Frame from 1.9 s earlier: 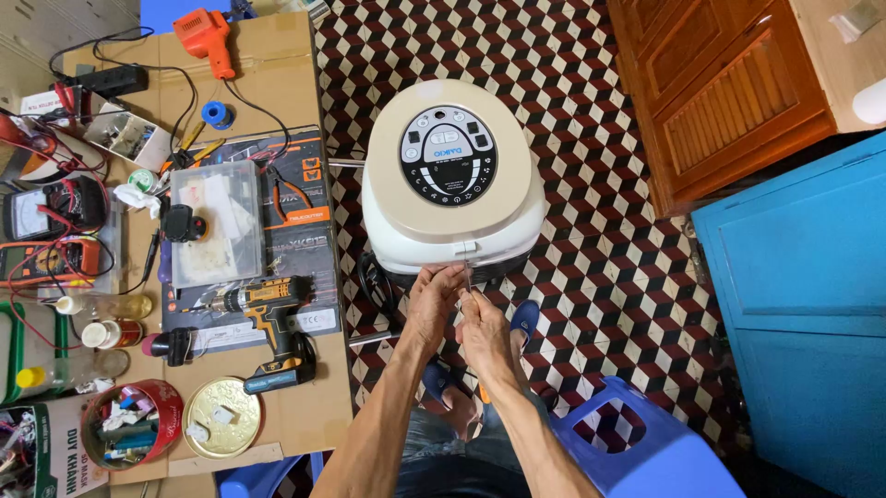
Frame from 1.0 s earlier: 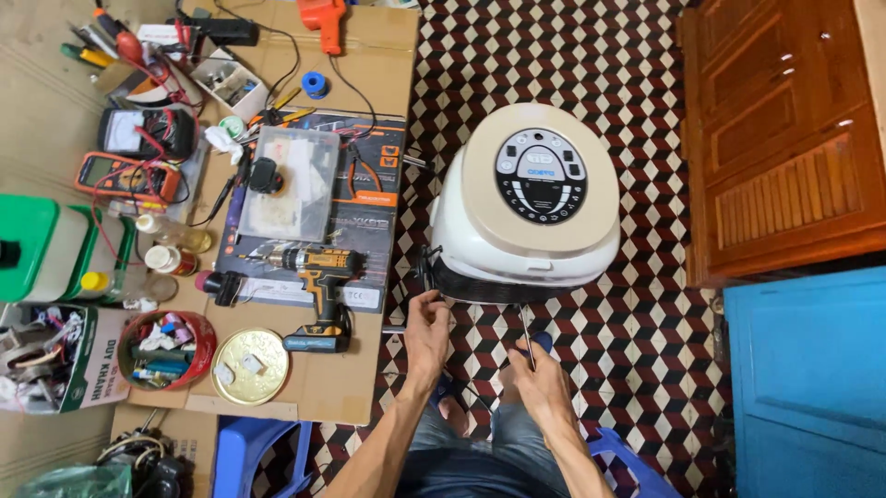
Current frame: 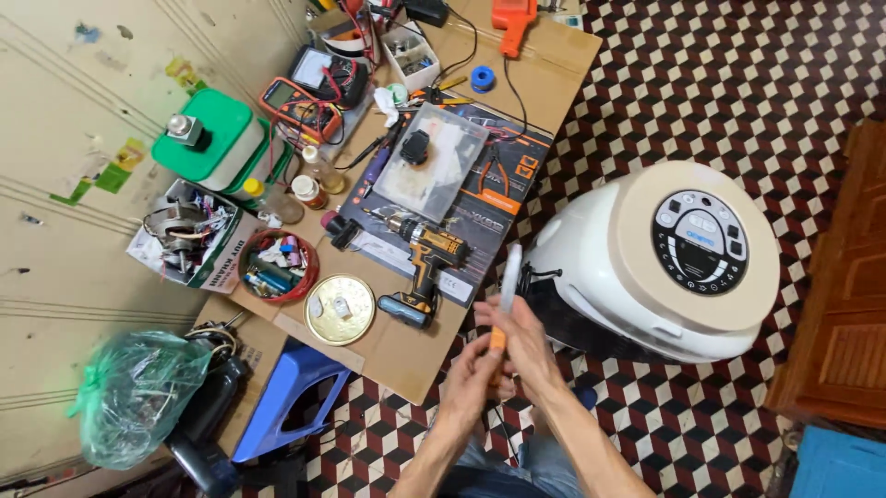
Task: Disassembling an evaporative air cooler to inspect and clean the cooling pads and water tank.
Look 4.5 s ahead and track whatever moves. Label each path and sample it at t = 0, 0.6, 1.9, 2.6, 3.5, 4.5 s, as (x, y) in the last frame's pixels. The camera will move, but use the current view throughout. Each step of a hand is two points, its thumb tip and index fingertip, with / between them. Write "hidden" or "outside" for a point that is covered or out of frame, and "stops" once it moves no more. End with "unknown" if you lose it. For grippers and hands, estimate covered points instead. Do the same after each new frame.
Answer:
orange-handled knife: (505, 306) (370, 249) stops
black mesh filter panel: (581, 332) (581, 332) (632, 298) (631, 296) (638, 283) (605, 264)
left hand: (493, 349)/(498, 338) (510, 296)/(512, 287) (595, 272)/(590, 246) (585, 261)/(582, 243) (590, 233)/(595, 228) (556, 245)/(555, 231)
right hand: (496, 308)/(488, 300) (658, 365)/(657, 357) (734, 323)/(739, 305) (752, 315)/(752, 305) (756, 307)/(760, 296) (710, 289)/(717, 269)

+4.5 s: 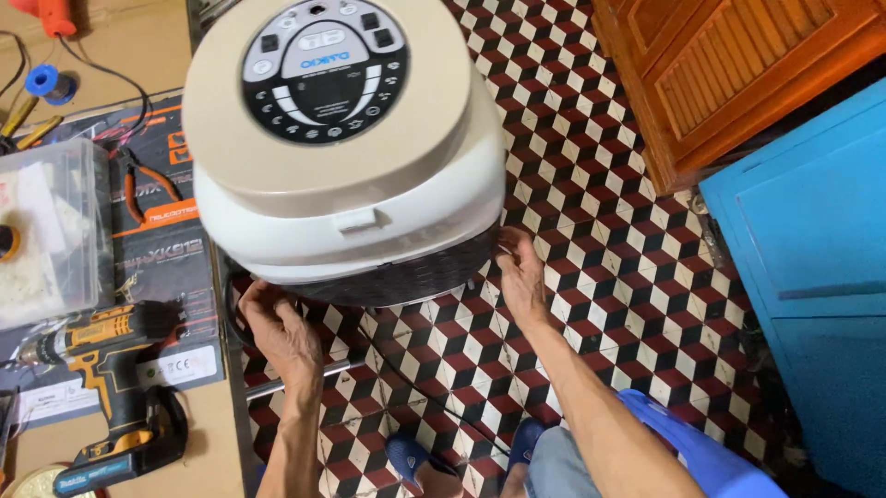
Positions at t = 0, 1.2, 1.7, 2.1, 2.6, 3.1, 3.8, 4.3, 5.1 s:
black mesh filter panel: (395, 281) (412, 294) (396, 301) (372, 305) (366, 307) (346, 313) (335, 331) (360, 308) (399, 284)
left hand: (278, 301)/(271, 283) (280, 286)/(266, 279) (285, 286)/(269, 276) (282, 286)/(280, 279) (274, 282)/(285, 284) (280, 294)/(284, 282) (278, 305)/(290, 305) (292, 295)/(284, 292) (290, 287)/(294, 289)
right hand: (506, 257)/(503, 230) (508, 250)/(529, 222) (476, 293)/(501, 282) (403, 294)/(407, 290) (412, 296)/(405, 297) (414, 298)/(405, 305) (407, 314)/(395, 331) (499, 287)/(498, 277) (488, 244)/(486, 237)

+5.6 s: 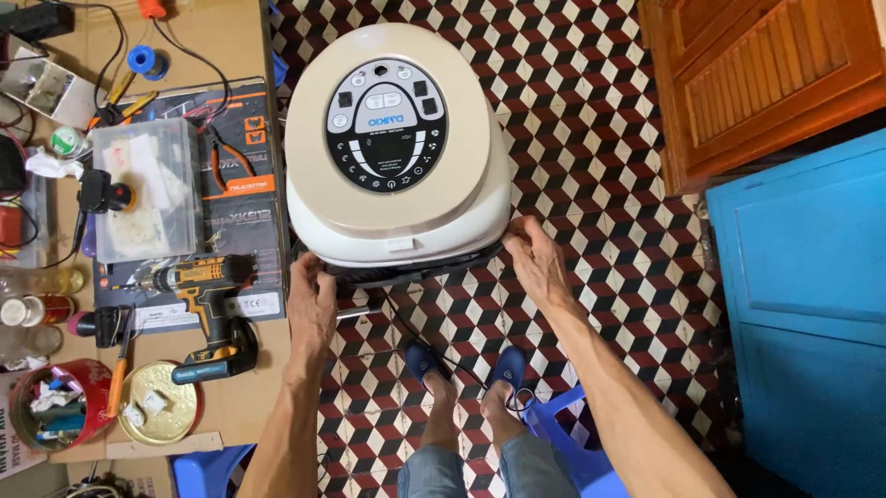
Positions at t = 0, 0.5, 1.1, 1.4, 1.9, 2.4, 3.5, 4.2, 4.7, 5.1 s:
black mesh filter panel: (415, 273) (422, 273) (421, 267) (421, 266) (395, 294) (478, 269) (407, 310) (423, 286) (406, 305) (383, 305)
left hand: (322, 270)/(316, 255) (335, 259)/(332, 249) (352, 277)/(337, 264) (347, 279)/(330, 268) (488, 299)/(470, 268) (489, 260)/(484, 246) (492, 275)/(487, 260) (491, 269)/(487, 254) (491, 281)/(486, 264) (435, 317)/(429, 290)
right hand: (508, 234)/(511, 230) (520, 232)/(517, 228) (515, 221)/(511, 222) (534, 209)/(517, 209) (495, 230)/(490, 234) (489, 242)/(480, 248) (503, 250)/(492, 248) (537, 306)/(532, 303) (521, 301)/(514, 297) (502, 309)/(499, 293)

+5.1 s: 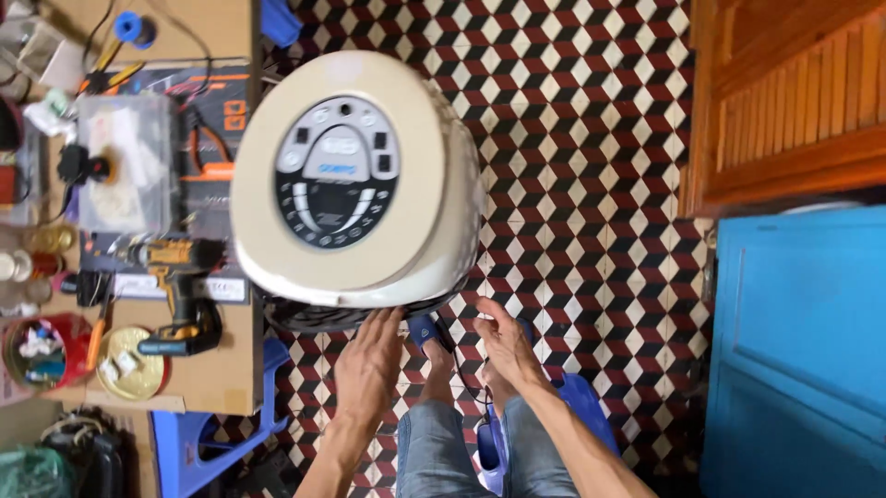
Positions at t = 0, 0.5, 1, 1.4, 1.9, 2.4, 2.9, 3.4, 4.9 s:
black mesh filter panel: (346, 317) (369, 331) (324, 339) (273, 392) (306, 421) (350, 333) (335, 306) (323, 312) (340, 395)
left hand: (399, 333)/(396, 304) (408, 355)/(417, 326) (410, 396)/(401, 376) (430, 378)/(427, 370) (443, 379)/(441, 367) (415, 338)/(416, 325) (397, 335)/(398, 318) (392, 323)/(393, 315) (419, 346)/(404, 358)
right hand: (479, 321)/(479, 302) (484, 343)/(488, 321) (430, 344)/(419, 320) (389, 380)/(359, 374) (399, 395)/(382, 398) (420, 407)/(403, 411) (415, 324)/(401, 313) (395, 347)/(389, 338) (405, 439)/(397, 434)

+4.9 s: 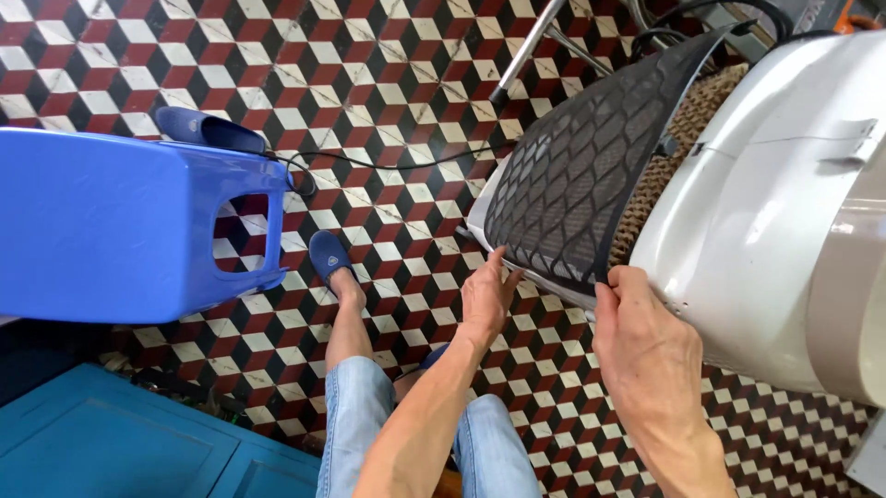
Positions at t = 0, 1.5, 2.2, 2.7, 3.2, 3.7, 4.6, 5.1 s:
black mesh filter panel: (581, 180) (595, 160) (591, 161) (587, 153) (575, 145) (589, 147) (594, 146) (564, 127)
left hand: (519, 276)/(507, 251) (502, 259)/(513, 255) (506, 256)/(519, 253) (507, 265)/(516, 255) (508, 264)/(515, 246) (516, 257)/(521, 240) (519, 253)/(523, 234) (514, 240)/(519, 235)
right hand: (603, 291)/(616, 282) (619, 284)/(630, 278) (624, 268)/(634, 260) (611, 254)/(624, 244) (594, 243)/(612, 234) (597, 252)/(619, 242) (603, 241)/(624, 232) (594, 240)/(614, 235)

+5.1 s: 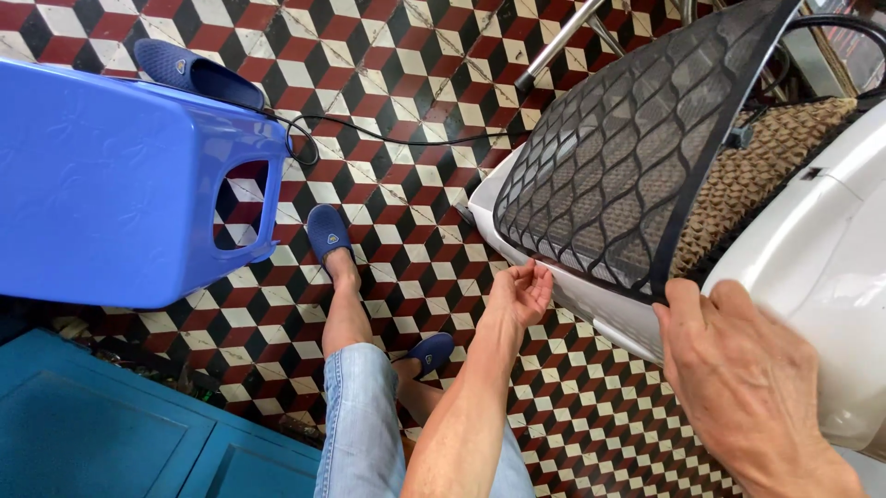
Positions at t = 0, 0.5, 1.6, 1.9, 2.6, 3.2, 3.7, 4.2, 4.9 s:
black mesh filter panel: (623, 166) (617, 169) (728, 263) (882, 172) outside hidden hidden hidden hidden
left hand: (527, 265)/(533, 261) (520, 258)/(526, 258) (539, 343)/(559, 308) (768, 293)/(738, 248) unknown
right hand: (662, 316)/(685, 314) (645, 298)/(675, 290) outside outside outside unknown

